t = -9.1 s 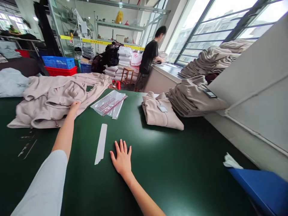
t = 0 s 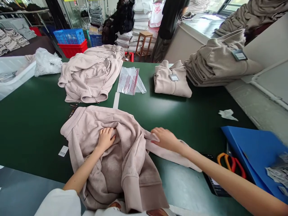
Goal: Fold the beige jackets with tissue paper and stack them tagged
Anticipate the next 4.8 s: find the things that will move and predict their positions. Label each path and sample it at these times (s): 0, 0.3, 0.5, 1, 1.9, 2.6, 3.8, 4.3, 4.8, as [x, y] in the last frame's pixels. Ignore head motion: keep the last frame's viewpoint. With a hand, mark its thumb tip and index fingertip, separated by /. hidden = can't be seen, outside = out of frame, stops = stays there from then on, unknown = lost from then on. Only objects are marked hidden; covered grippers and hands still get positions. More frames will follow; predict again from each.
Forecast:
beige zip jacket: [112, 153] [111, 153] [108, 154] [110, 152] [112, 149] [122, 149] [133, 132] [132, 135] [134, 147]
left hand: [115, 135]/[114, 129] [113, 135]/[112, 134] [114, 141]/[114, 140] [100, 116]/[101, 115] [99, 93]/[95, 89] [113, 102]/[114, 100] [73, 154]/[78, 144] [104, 170]/[112, 170] unknown
right hand: [151, 146]/[151, 142] [162, 136]/[159, 136] [160, 78]/[157, 76] unknown

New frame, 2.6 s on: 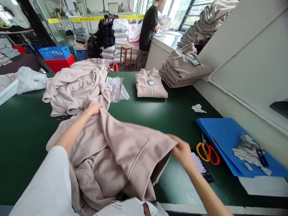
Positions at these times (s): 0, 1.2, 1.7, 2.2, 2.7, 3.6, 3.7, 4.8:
beige zip jacket: [110, 156] [117, 137] [120, 141] [122, 152] [118, 153] [133, 134] stops
white tissue paper sheet: [263, 186] [263, 186] [263, 186] [263, 186] [263, 186] [263, 186] [263, 186] [270, 179]
left hand: [100, 111]/[101, 109] [60, 170]/[65, 158] [95, 182]/[104, 180] unknown
right hand: [166, 143]/[159, 137] [170, 130]/[168, 134] [169, 143]/[167, 144] [170, 150]/[171, 144] [138, 133]/[136, 132] outside [267, 208]/[258, 203] [262, 180]/[259, 178]

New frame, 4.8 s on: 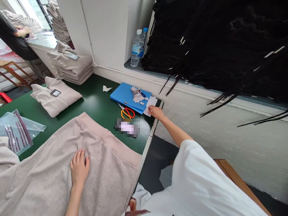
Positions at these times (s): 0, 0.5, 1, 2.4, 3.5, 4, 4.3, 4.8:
beige zip jacket: [72, 171] [72, 171] [72, 171] [72, 171] [72, 171] [72, 171] [72, 171] [54, 214]
white tissue paper sheet: [151, 106] [153, 105] [156, 104] outside [51, 215] stops
small white desiccant packet: hidden hidden hidden hidden [136, 101] [67, 183] hidden hidden
left hand: [86, 157]/[84, 150] [86, 157]/[84, 150] [85, 158]/[84, 151] outside/[36, 213] [78, 185]/[63, 180] [81, 185]/[63, 183] [83, 179]/[68, 173] [89, 167]/[80, 159]

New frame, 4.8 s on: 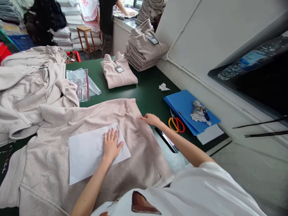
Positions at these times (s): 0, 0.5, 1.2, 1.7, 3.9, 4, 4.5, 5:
beige zip jacket: [90, 153] [93, 155] [98, 161] [95, 154] [107, 164] [107, 163] [107, 168] [105, 172]
left hand: [122, 141]/[117, 131] [123, 142]/[119, 131] [106, 123]/[107, 123] [51, 104]/[50, 106] unknown
right hand: [139, 117]/[145, 121] [149, 123]/[151, 124] [134, 116]/[132, 115] [140, 139]/[133, 136] [139, 131]/[138, 127] stops

